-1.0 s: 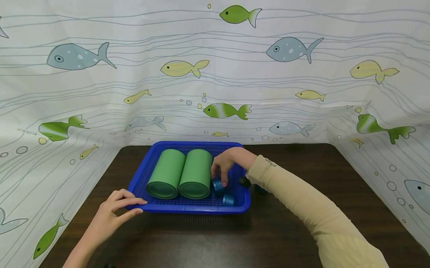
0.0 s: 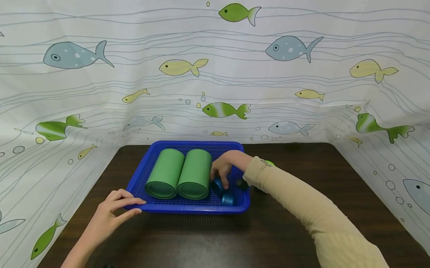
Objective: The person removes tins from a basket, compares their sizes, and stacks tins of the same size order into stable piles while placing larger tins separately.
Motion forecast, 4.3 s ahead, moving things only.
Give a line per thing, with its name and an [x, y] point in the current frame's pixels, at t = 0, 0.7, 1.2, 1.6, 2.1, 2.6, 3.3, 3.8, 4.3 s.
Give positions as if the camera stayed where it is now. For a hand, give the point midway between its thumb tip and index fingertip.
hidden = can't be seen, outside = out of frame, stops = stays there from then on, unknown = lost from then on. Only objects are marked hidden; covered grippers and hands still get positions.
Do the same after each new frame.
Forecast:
small blue tin: [218, 186] [220, 168] [230, 160] [240, 154] [253, 153] [263, 153] [268, 159] stops
right hand: [214, 187] [217, 169] [226, 162] [236, 156] [247, 153] [257, 154] [263, 159] stops

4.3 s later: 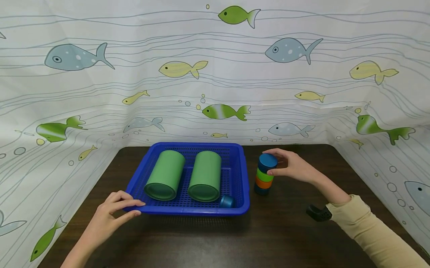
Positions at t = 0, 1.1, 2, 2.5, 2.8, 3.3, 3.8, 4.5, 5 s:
small blue tin: [226, 201] [226, 201] [226, 201] [226, 201] [226, 201] [225, 202] [224, 202] [227, 195] [224, 178]
right hand: [263, 163] [244, 156] [220, 185] [217, 192] [215, 194] [218, 204] [220, 211] [222, 201] [220, 185]

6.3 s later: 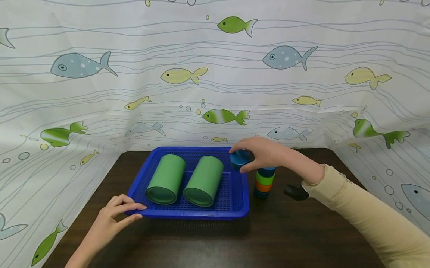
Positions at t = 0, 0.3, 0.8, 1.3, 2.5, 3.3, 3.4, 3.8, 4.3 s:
small blue tin: [240, 160] [243, 158] [255, 155] [263, 154] [267, 157] stops
right hand: [231, 164] [234, 161] [247, 156] [255, 155] [261, 158] stops

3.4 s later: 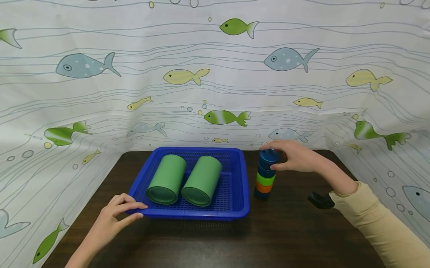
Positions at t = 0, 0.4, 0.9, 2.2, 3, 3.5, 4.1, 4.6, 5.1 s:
right hand: [263, 160] [263, 160] [263, 160] [219, 156] [196, 180] [194, 185] [192, 191] [194, 194] [194, 197]

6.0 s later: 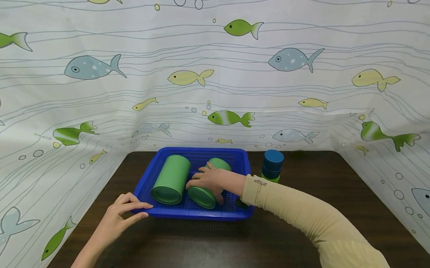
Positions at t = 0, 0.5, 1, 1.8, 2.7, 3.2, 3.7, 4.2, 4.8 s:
large green tin: [210, 183] [209, 183] [204, 183] [194, 174] [199, 143] [221, 129] [252, 112] [285, 107] [308, 120]
right hand: [198, 198] [198, 196] [192, 191] [187, 175] [196, 136] [219, 117] [253, 98] [288, 93] [314, 106]

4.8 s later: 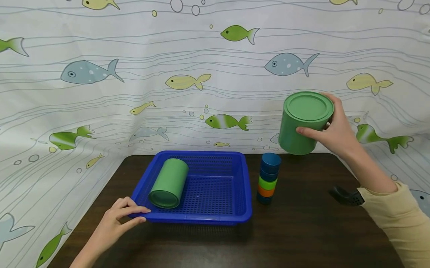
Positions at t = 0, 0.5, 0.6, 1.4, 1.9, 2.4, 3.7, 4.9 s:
large green tin: [304, 123] [311, 141] [312, 144] [306, 167] [305, 176] [301, 179] [302, 184] [303, 186]
right hand: [309, 109] [315, 127] [316, 130] [312, 157] [310, 165] [306, 168] [309, 174] [310, 155]

